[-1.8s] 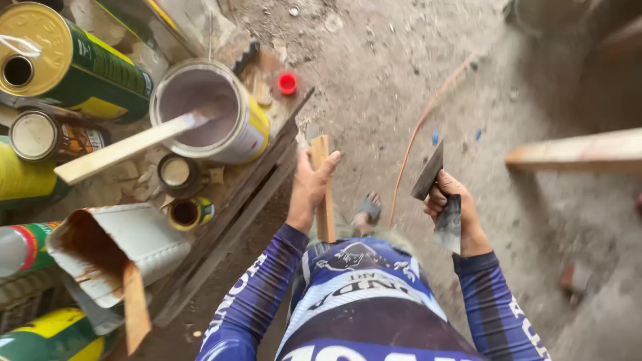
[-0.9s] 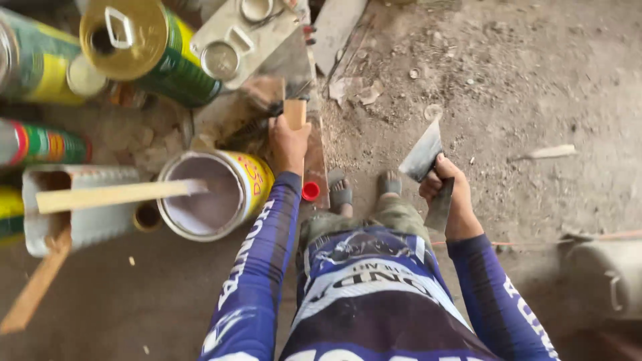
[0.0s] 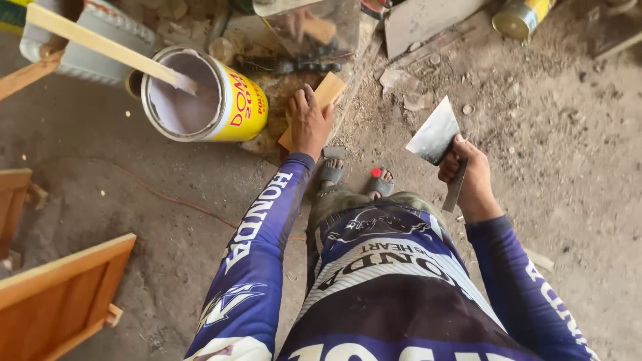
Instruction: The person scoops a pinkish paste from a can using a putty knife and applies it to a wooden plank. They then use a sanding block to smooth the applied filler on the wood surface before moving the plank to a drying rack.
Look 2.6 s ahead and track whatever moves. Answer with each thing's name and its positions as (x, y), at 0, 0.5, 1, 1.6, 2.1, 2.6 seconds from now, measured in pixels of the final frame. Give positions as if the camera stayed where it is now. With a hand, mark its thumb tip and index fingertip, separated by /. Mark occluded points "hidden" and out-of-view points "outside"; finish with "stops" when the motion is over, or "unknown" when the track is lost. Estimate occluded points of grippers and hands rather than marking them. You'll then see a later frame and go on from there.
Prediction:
metal putty scraper: (435, 134) (432, 134) (415, 139) (377, 150) (195, 208) (131, 167)
metal putty scraper: (454, 188) (461, 183) (451, 185) (414, 206) (366, 204) hidden
left hand: (331, 107)/(307, 85) (328, 117)/(306, 95) (325, 123)/(306, 104) (409, 192)/(402, 158) (159, 213)/(173, 205) (96, 163)/(118, 154)
right hand: (459, 135)/(460, 150) (460, 134)/(462, 149) (443, 135)/(445, 149) (398, 152)/(399, 161) (331, 157)/(328, 165) (124, 55)/(121, 53)

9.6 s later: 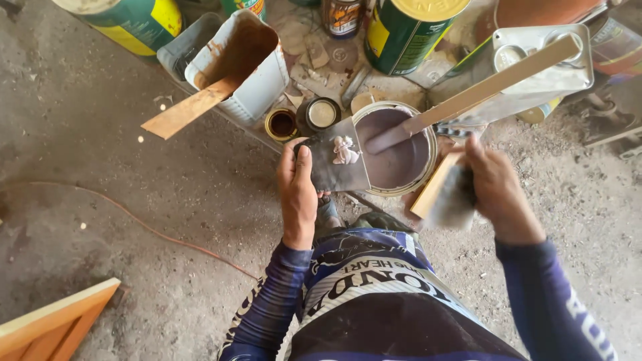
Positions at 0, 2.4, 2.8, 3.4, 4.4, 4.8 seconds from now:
metal putty scraper: (335, 158) (231, 219) (225, 211) (284, 160) (293, 164) (305, 163)
metal putty scraper: (454, 198) hidden hidden (348, 112) (353, 132) (365, 140)
left hand: (303, 148)/(315, 142) (200, 233)/(212, 223) (193, 220)/(207, 209) (254, 164)/(258, 140) (265, 165)/(267, 143) (279, 165)/(281, 144)

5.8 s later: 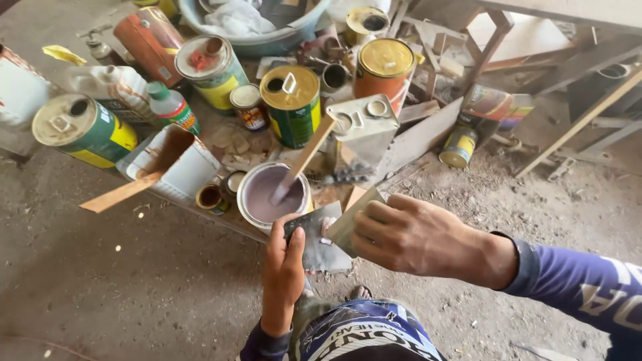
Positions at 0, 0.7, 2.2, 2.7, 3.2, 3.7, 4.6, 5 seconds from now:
metal putty scraper: (319, 239) (386, 253) (382, 265) (380, 268) (375, 276) (372, 276) (364, 273) (359, 266)
metal putty scraper: (353, 221) (419, 217) (421, 242) (420, 235) (416, 245) (427, 255) (404, 241) (402, 256)
left hand: (298, 235)/(304, 220) (371, 244)/(372, 230) (364, 256)/(366, 240) (364, 260)/(366, 244) (359, 267)/(362, 253) (354, 269)/(356, 253) (347, 268)/(349, 252) (342, 262)/(344, 247)
right hand: (371, 239)/(357, 235) (454, 237)/(422, 243) (464, 261)/(411, 263) (451, 274)/(405, 266) (442, 285)/(400, 271) (448, 289)/(405, 275) (423, 272)/(388, 261) (423, 285)/(382, 275)

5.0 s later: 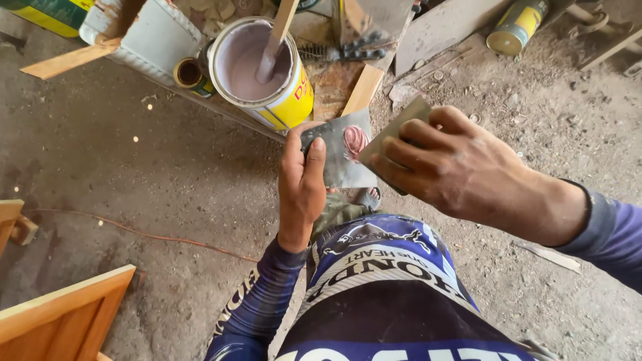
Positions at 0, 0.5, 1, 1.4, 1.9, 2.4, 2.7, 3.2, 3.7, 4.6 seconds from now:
metal putty scraper: (341, 150) (356, 146) (360, 136) (357, 133) (370, 128) (377, 141) (384, 140) (369, 126) (388, 147) (390, 127)
metal putty scraper: (397, 140) (418, 137) (421, 136) (419, 137) (438, 118) (440, 140) (464, 141) (460, 127) (449, 165) (481, 142)
left hand: (318, 144)/(325, 127) (332, 138)/(338, 119) (335, 129)/(340, 112) (335, 126)/(341, 110) (342, 118)/(351, 108) (358, 129)/(369, 126) (361, 122)/(367, 118) (345, 115)/(354, 107) (369, 122)/(377, 113) (368, 108)/(373, 103)
right hand: (419, 176)/(368, 161) (435, 172)/(384, 153) (442, 176)/(390, 154) (444, 170)/(392, 150) (449, 163)/(409, 137) (430, 171)/(422, 153) (454, 173)/(433, 154) (466, 154)/(449, 133) (464, 152)/(463, 154) (483, 140)/(480, 138)

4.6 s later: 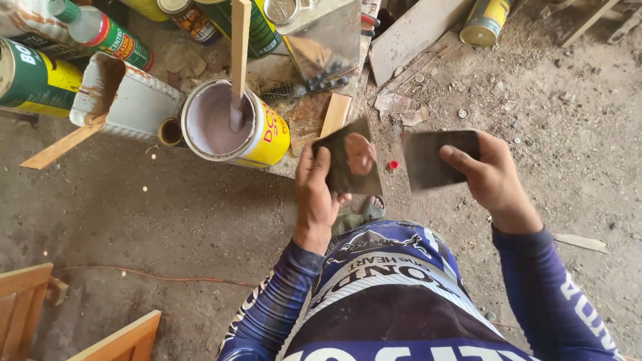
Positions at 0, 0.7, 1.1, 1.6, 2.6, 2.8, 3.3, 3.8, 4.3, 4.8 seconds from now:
metal putty scraper: (350, 159) (350, 148) (354, 151) (368, 172) (363, 188) (359, 186) (357, 172) (336, 136) (359, 149) (337, 145)
metal putty scraper: (439, 159) (429, 152) (419, 148) (426, 176) (424, 163) (412, 169) (390, 185) (420, 151) (395, 151) (416, 158)
left hand: (325, 146)/(331, 139) (326, 143)/(333, 140) (330, 137)/(337, 135) (345, 146)/(350, 135) (353, 161)/(363, 150) (349, 156)/(359, 151) (344, 150)/(353, 149) (314, 123)/(321, 119) (338, 140)/(346, 140) (311, 137)/(318, 134)
right hand: (440, 158)/(438, 156) (435, 170)/(415, 159) (431, 156)/(422, 147) (431, 159)/(433, 159) (427, 159)/(431, 155) (410, 161)/(413, 158) (392, 175)/(394, 175) (432, 155)/(428, 149) (396, 177)/(388, 166) (421, 161)/(424, 148)

